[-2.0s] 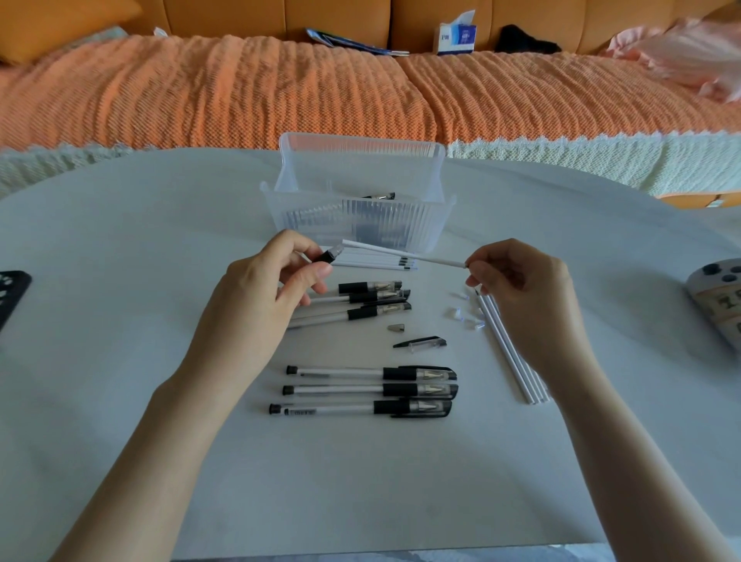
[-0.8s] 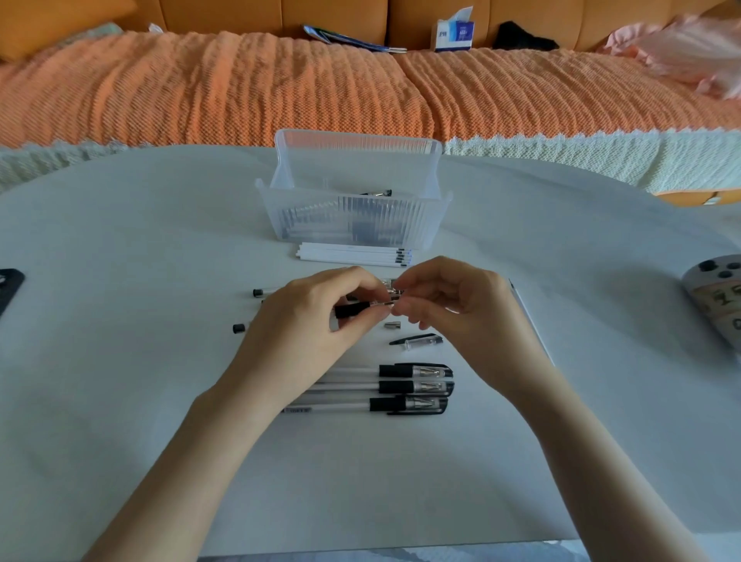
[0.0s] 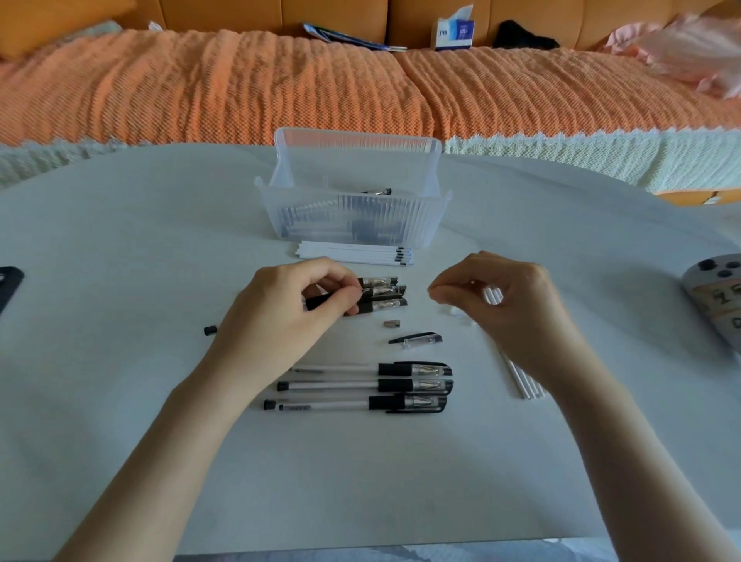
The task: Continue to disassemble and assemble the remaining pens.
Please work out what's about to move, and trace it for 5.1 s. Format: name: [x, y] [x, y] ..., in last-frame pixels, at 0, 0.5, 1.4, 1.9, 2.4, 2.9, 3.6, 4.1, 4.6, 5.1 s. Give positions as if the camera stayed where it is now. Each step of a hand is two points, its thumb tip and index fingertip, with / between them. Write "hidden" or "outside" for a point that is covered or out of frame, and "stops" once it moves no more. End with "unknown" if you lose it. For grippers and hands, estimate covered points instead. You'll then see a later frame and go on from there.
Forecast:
clear gel pen with black grip: [313, 304] [324, 307] [320, 307] [321, 307] [324, 308] [332, 312] [335, 313] [338, 313] [335, 311] [336, 303]
small metal pen tip cone: [391, 323] [391, 323] [397, 304] [400, 294] [399, 286] [382, 299] [380, 304] [384, 306] [388, 304] [399, 295]
left hand: [359, 290]/[364, 295] [373, 298]/[372, 301] [363, 303]/[371, 296] [365, 301]/[370, 290] [368, 306]/[368, 297] [380, 309]/[377, 299] [384, 316]/[376, 300] [386, 321]/[379, 303] [385, 321]/[378, 304] [370, 316]/[368, 297]
right hand: [433, 292]/[431, 293] [470, 301]/[461, 299] [386, 320]/[383, 316] [405, 291]/[400, 292] [406, 289]/[405, 282] [389, 290]/[387, 300] [382, 298]/[386, 297] [380, 306]/[384, 309] [380, 311]/[387, 306] [398, 309]/[404, 299]

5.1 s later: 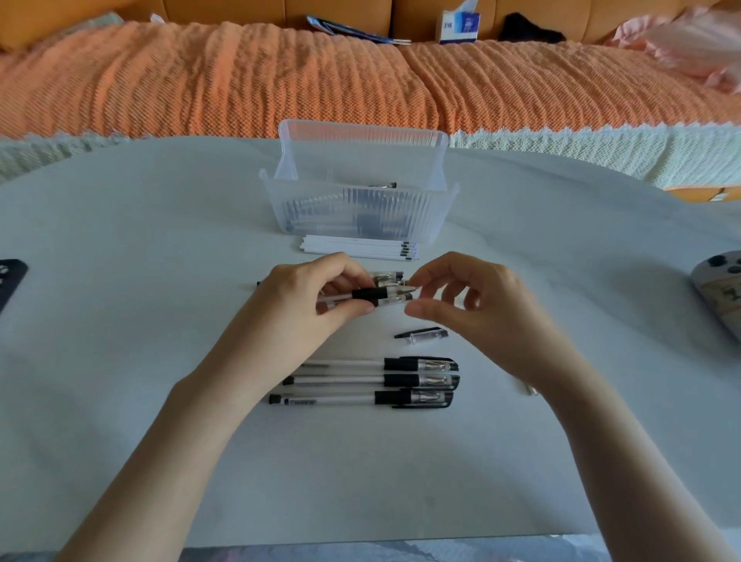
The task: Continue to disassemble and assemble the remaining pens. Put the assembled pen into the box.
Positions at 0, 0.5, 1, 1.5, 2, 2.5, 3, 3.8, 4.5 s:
clear gel pen with black grip: [342, 297] [333, 295] [331, 291] [341, 302] [340, 299] [320, 274] [327, 226] hidden hidden
clear pen cap with black clip: [423, 335] [422, 302] [427, 289] [402, 298] [395, 294] [381, 262] [397, 217] hidden hidden
clear gel pen with black grip: hidden [363, 303] [363, 303] [363, 303] [363, 303] [363, 303] [349, 317] [353, 309] [366, 308]
clear pen cap with black clip: [392, 298] [392, 298] [392, 298] [392, 298] [392, 298] [392, 298] [406, 314] [411, 306] [412, 304]
left hand: [376, 310]/[374, 291] [373, 305]/[372, 288] [367, 302]/[369, 286] [377, 311]/[386, 300] [378, 301]/[383, 294] [344, 275]/[348, 264] [355, 231]/[364, 216] [386, 191]/[396, 190] [409, 305]/[399, 303]
right hand: [405, 303]/[411, 294] [434, 303]/[427, 306] [438, 287]/[428, 288] [419, 298]/[410, 294] [415, 293]/[404, 287] [398, 309]/[395, 292] [399, 312]/[404, 305] [406, 296]/[403, 299] [413, 296]/[402, 304]

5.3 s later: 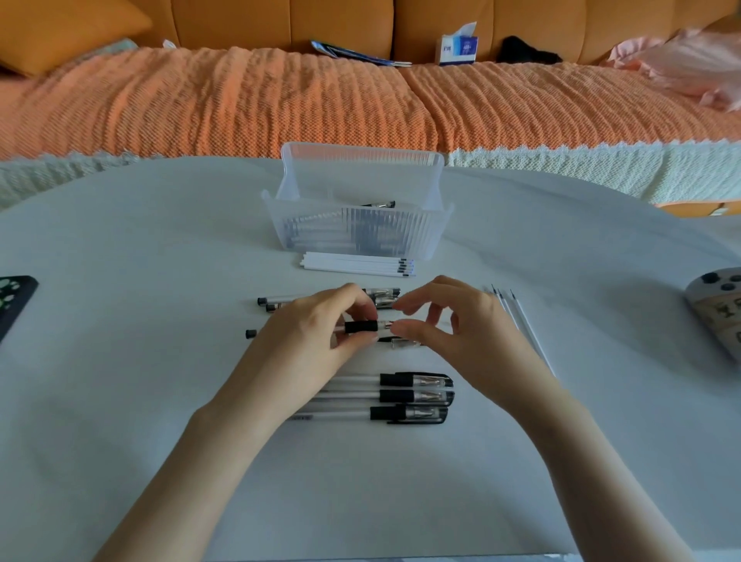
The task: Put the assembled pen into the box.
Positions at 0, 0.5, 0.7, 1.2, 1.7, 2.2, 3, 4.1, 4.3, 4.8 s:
clear gel pen with black grip: [343, 328] [344, 319] [345, 322] [344, 320] [343, 319] [343, 321] [339, 302] [360, 318] stops
small metal pen tip cone: [391, 326] [395, 315] [398, 316] [399, 315] [402, 314] [404, 315] [401, 318] stops
white ink refill: hidden hidden hidden hidden hidden hidden [389, 292] [515, 322] [512, 331] hidden
left hand: [378, 335]/[371, 320] [391, 323]/[383, 319] [383, 338]/[373, 304] [379, 333]/[369, 310] [375, 329]/[364, 315] [376, 329]/[364, 318] [356, 307]/[351, 304] [376, 324]/[371, 319] [377, 324]/[371, 318] [371, 320]/[366, 315]
right hand: [390, 323]/[390, 313] [395, 320]/[395, 320] [398, 319]/[398, 318] [399, 321]/[398, 317] [402, 322]/[401, 316] [404, 321]/[404, 316] [398, 321]/[395, 322] [510, 274]/[503, 280] [495, 289]/[492, 295] [445, 278]/[433, 262]

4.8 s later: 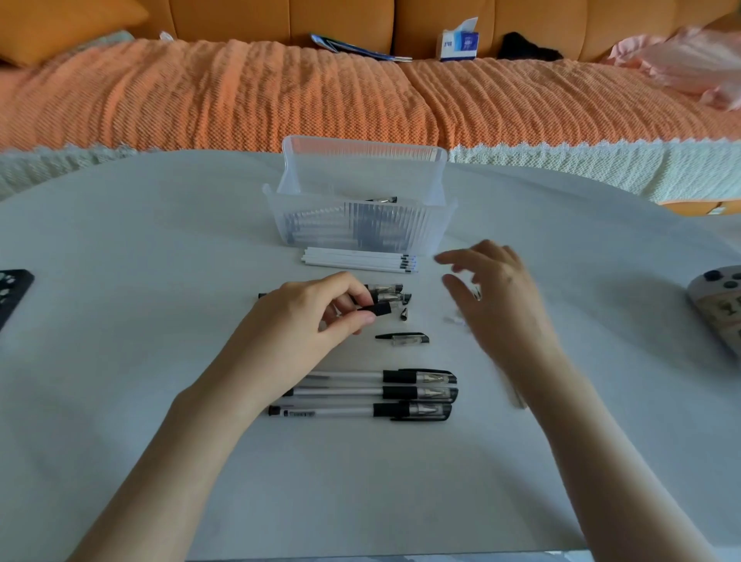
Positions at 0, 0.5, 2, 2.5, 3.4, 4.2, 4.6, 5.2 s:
clear gel pen with black grip: [359, 312] [352, 309] [308, 269] [324, 302] [344, 316] [352, 321] stops
white ink refill: hidden [353, 270] [403, 270] [393, 302] [388, 310] hidden hidden hidden
left hand: [375, 316]/[370, 311] [371, 315]/[365, 310] [315, 274]/[314, 268] [352, 310]/[350, 298] [396, 317]/[395, 311] [397, 314]/[403, 308] [395, 312]/[404, 317] [401, 315]/[406, 297]
right hand: [448, 275]/[436, 258] [426, 291]/[412, 273] [467, 286]/[463, 287] [427, 303]/[424, 306] [406, 302]/[401, 310] [407, 310]/[405, 315] [406, 308]/[403, 312] [408, 320]/[401, 320]

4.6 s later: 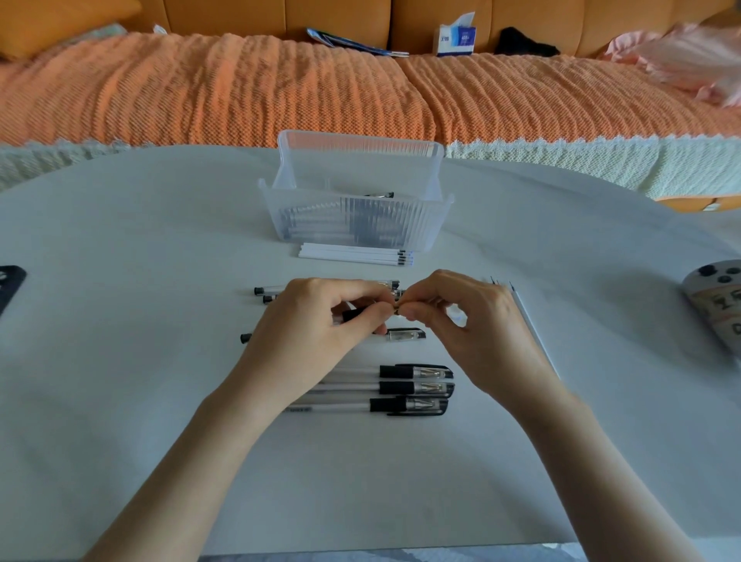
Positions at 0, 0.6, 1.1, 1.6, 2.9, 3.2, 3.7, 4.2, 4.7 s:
clear gel pen with black grip: [348, 315] [349, 319] [345, 316] [322, 311] stops
left hand: [392, 307]/[401, 312] [398, 311]/[403, 292] [392, 310]/[402, 318] [371, 307]/[379, 317] [371, 311]/[376, 308] [368, 314]/[376, 307] [365, 313]/[375, 305] [370, 313]/[377, 306] [368, 315]/[368, 304]
right hand: [402, 304]/[400, 307] [405, 315]/[398, 315] [410, 307]/[402, 308] [432, 307]/[429, 305] [432, 292]/[421, 283] [405, 309]/[395, 306] [421, 306]/[400, 308] [413, 303]/[405, 300] [405, 299]/[400, 294]

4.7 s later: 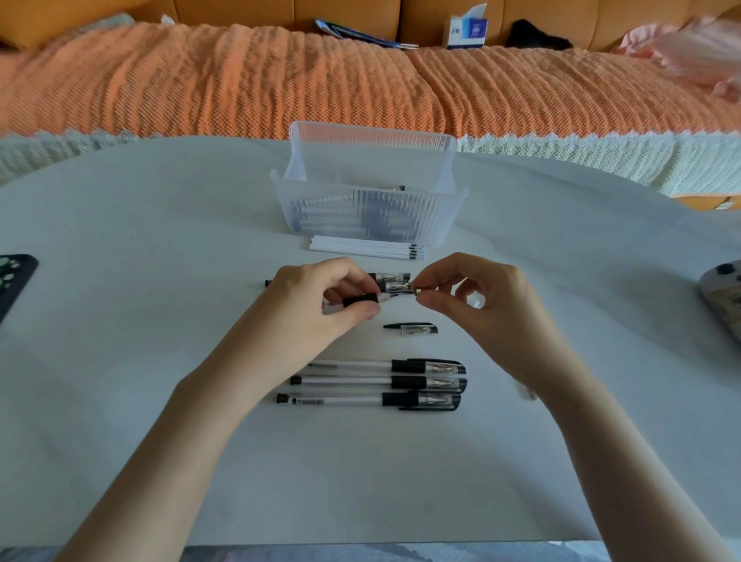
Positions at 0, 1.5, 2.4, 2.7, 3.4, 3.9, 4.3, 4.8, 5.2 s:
clear gel pen with black grip: [338, 305] [348, 310] [353, 299] [351, 294] [328, 291] [348, 304] [350, 299] [322, 274] [322, 248]
clear pen cap with black clip: [413, 329] [413, 329] [413, 329] [413, 329] [422, 295] [416, 303] [416, 296] [389, 266] [392, 242]
small metal pen tip cone: [416, 291] [398, 306] [411, 296] [417, 291] [394, 288] hidden hidden hidden hidden
left hand: [381, 309]/[381, 297] [396, 316]/[396, 301] [387, 311]/[393, 292] [385, 304]/[388, 285] [361, 303]/[361, 285] [383, 315]/[388, 297] [388, 310]/[390, 292] [353, 279]/[355, 264] [352, 256]/[360, 239]
right hand: [418, 293]/[414, 288] [396, 298]/[398, 297] [411, 285]/[410, 304] [425, 268]/[423, 309] [435, 294]/[427, 294] [416, 304]/[413, 303] [418, 295]/[415, 292] [413, 307]/[408, 283] [411, 304]/[413, 299]

